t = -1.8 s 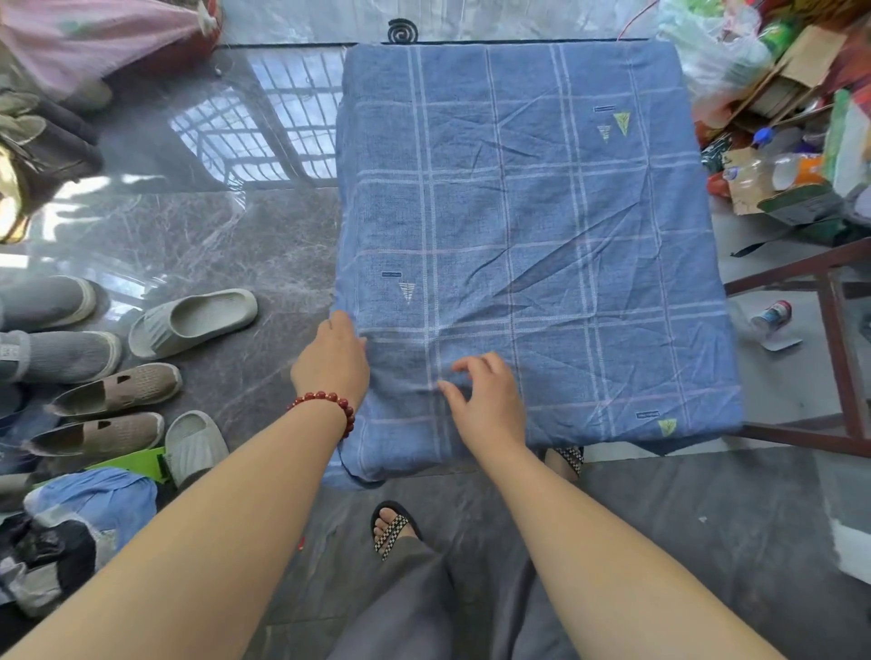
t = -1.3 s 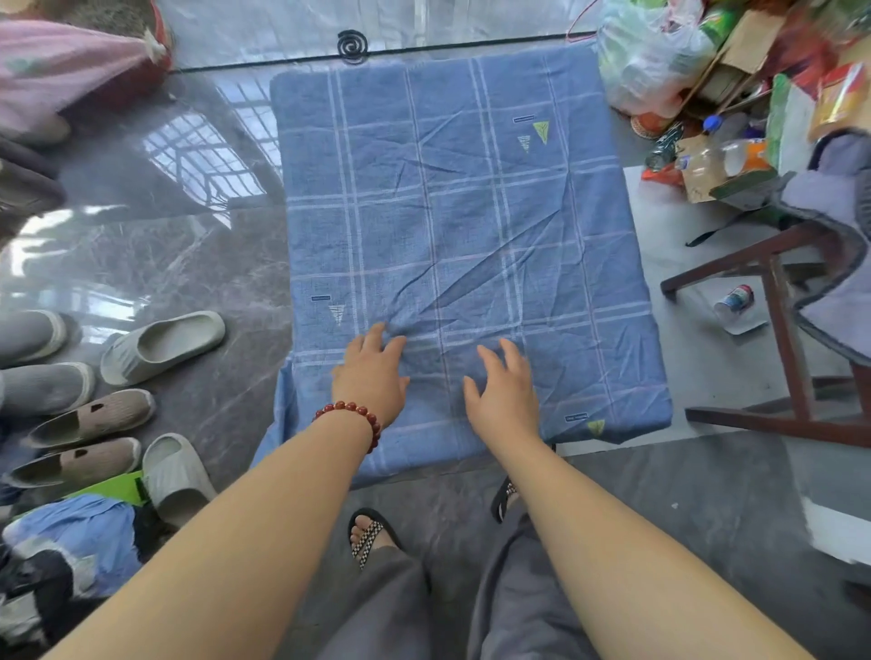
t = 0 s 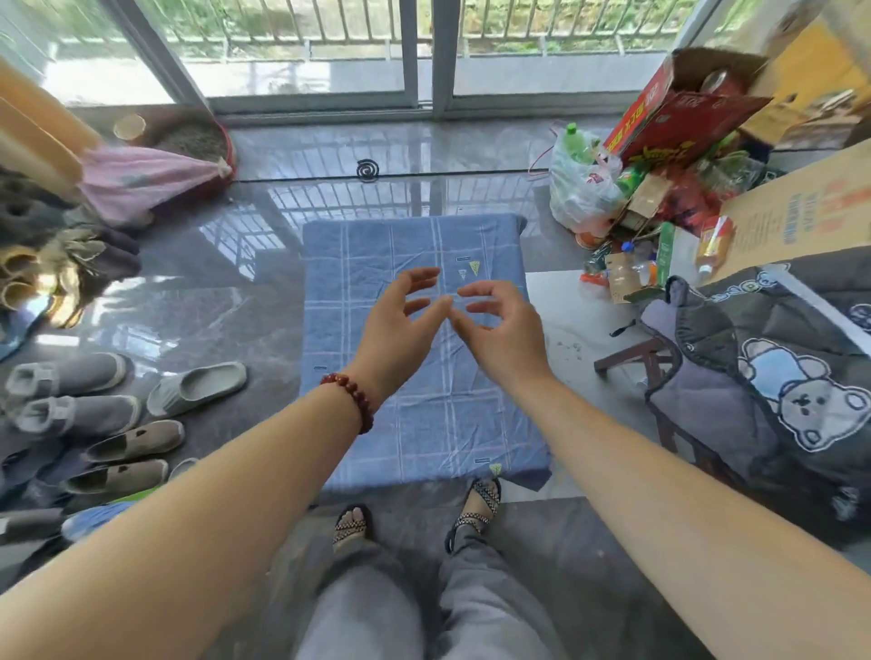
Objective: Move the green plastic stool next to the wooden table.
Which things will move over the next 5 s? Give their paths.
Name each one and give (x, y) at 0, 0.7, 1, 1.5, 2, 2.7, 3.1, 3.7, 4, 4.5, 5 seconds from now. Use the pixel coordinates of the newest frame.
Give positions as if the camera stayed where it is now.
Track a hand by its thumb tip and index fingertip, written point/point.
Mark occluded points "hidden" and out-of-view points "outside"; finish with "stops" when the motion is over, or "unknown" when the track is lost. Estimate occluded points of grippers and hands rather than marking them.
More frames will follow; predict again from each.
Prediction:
left hand: (445, 292)/(439, 267) (379, 355)/(405, 342) outside unknown
right hand: (446, 306)/(462, 289) (398, 388)/(422, 374) outside unknown

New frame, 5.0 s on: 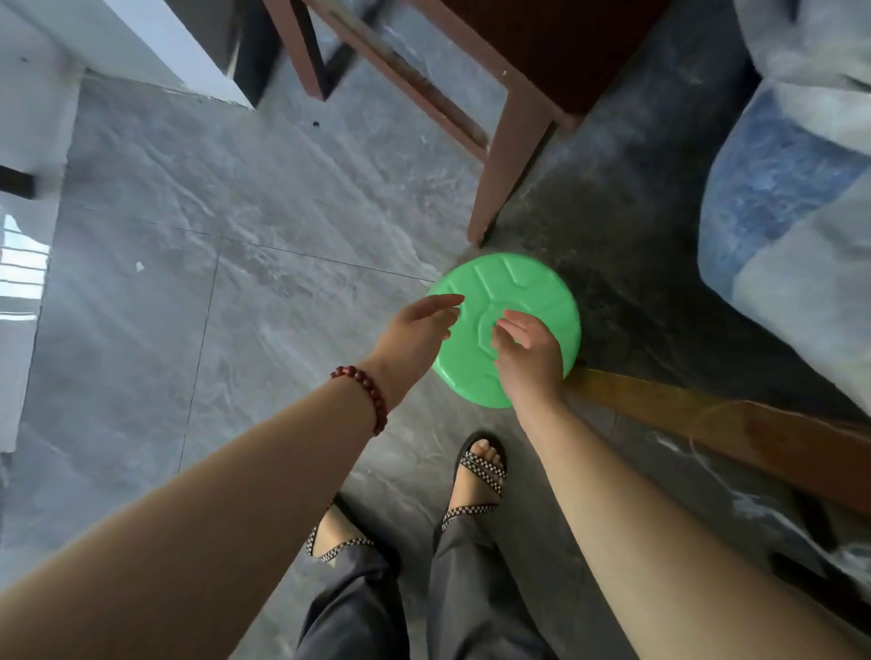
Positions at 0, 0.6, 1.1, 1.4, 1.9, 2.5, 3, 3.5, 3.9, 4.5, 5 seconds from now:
green plastic stool: (501, 320) (490, 321) (375, 319) (190, 337) outside outside outside outside outside outside outside
left hand: (452, 314)/(466, 299) (440, 319)/(440, 303) (291, 320)/(255, 282) (94, 413)/(31, 373) outside outside outside outside outside outside outside
right hand: (495, 327)/(499, 315) (460, 338)/(469, 341) (336, 352)/(360, 337) (181, 396)/(213, 346) outside outside outside outside outside outside outside

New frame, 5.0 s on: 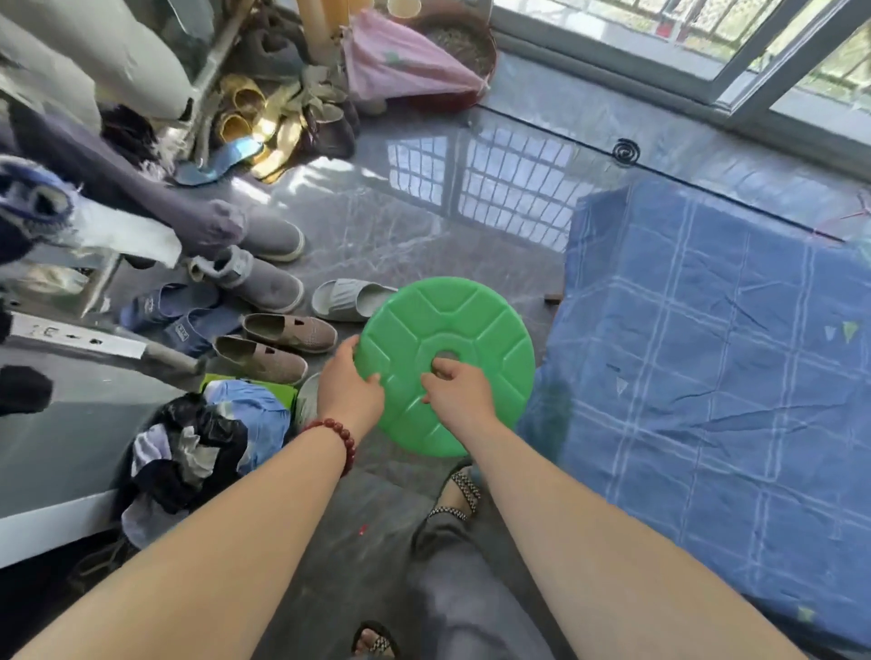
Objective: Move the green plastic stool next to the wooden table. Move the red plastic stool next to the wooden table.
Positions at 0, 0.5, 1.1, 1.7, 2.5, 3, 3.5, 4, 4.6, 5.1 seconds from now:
green plastic stool: (445, 363) (498, 291) (495, 305) (476, 319) (466, 305) (459, 315) stops
left hand: (374, 374)/(362, 338) (439, 287)/(431, 260) (449, 297)/(444, 277) (439, 316)/(441, 298) (442, 308)/(436, 282) (471, 276)/(465, 246) (498, 229)/(485, 185) (271, 61)/outside unknown
right hand: (422, 381)/(426, 368) (478, 304)/(484, 290) (478, 313)/(486, 302) (458, 324)/(463, 318) (450, 310)/(454, 302) (480, 274)/(478, 260) (519, 228)/(527, 196) unknown

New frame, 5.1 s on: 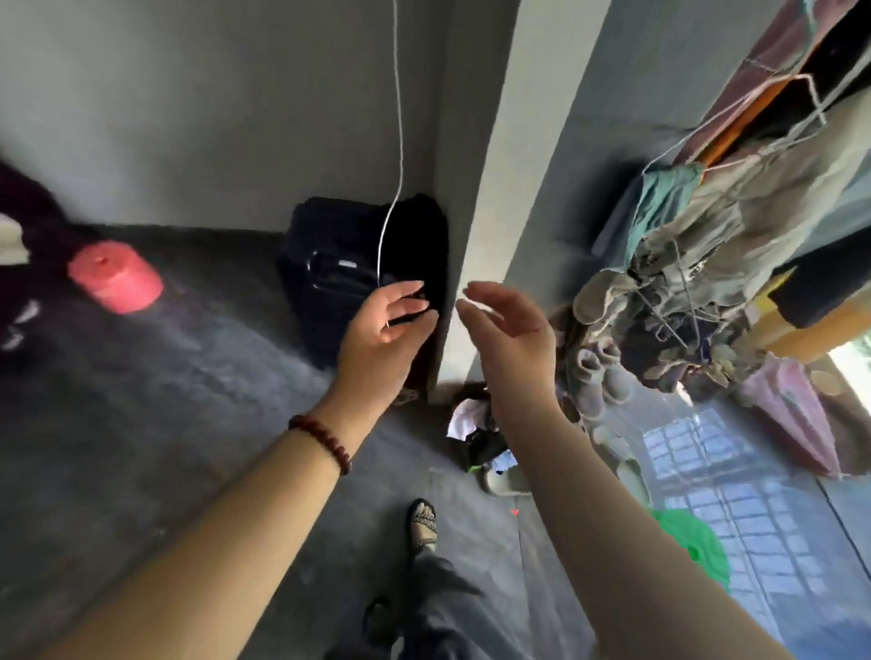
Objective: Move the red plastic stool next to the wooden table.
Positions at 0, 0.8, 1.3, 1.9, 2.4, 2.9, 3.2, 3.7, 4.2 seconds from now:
left hand: (436, 309)/(425, 280) (212, 214)/(197, 182) (30, 135)/(6, 104) outside outside outside outside (2, 165)/outside (87, 243)/(82, 234)
right hand: (458, 304)/(467, 290) (234, 184)/(231, 168) (36, 111)/(23, 86) outside outside outside outside (11, 158)/(0, 146) (88, 235)/(81, 228)

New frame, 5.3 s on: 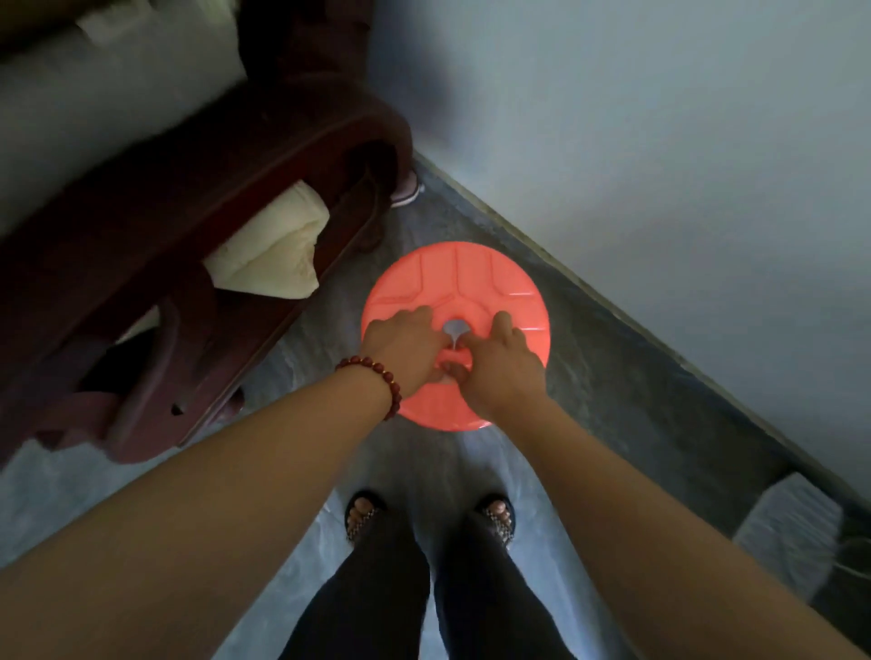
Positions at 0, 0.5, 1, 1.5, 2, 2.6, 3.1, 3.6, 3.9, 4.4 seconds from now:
small round red plastic stool: (455, 332) (606, 342) hidden hidden hidden hidden hidden hidden hidden hidden
left hand: (448, 377)/(447, 343) (689, 499)/(632, 374) unknown
right hand: (445, 358)/(455, 333) (659, 447)/(652, 365) unknown

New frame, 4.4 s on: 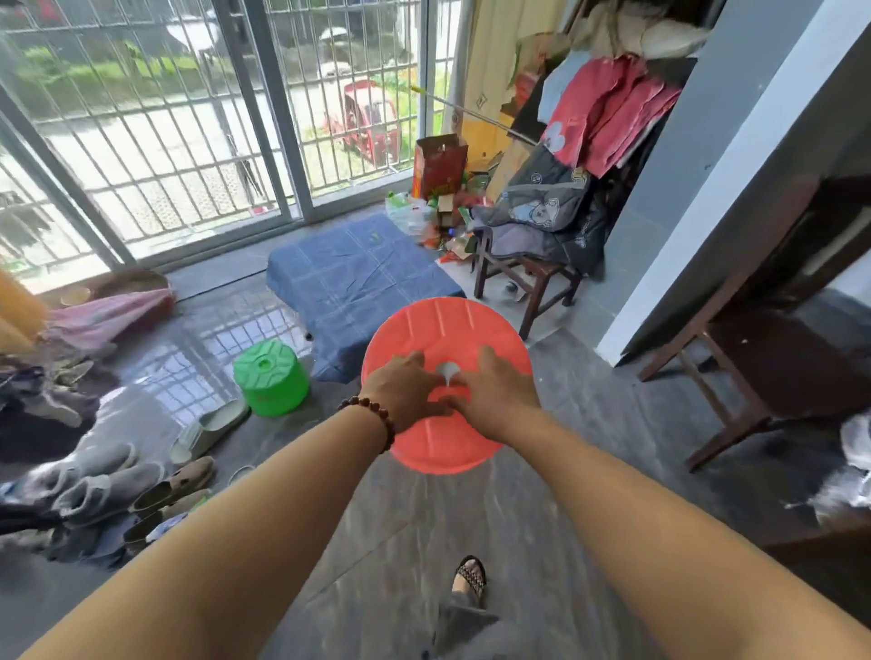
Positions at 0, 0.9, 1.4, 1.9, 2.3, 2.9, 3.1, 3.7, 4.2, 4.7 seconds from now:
small round red plastic stool: (448, 381) (496, 220) (474, 163) (470, 144) (459, 158) (451, 211) (448, 222) (447, 251) (449, 274) (446, 281)
left hand: (452, 407)/(447, 382) (497, 231)/(492, 228) (475, 172)/(472, 171) (475, 151)/(469, 152) (464, 163)/(457, 163) (455, 217)/(449, 218) (453, 228)/(447, 229) (452, 254)/(445, 256) (451, 277)/(448, 276) (445, 282)/(443, 281)
right hand: (442, 393)/(450, 383) (492, 222)/(495, 225) (471, 162)/(475, 170) (471, 145)/(471, 151) (462, 158)/(459, 163) (454, 210)/(453, 215) (451, 221)/(450, 225) (451, 252)/(449, 255) (452, 277)/(448, 279) (449, 284)/(449, 286)

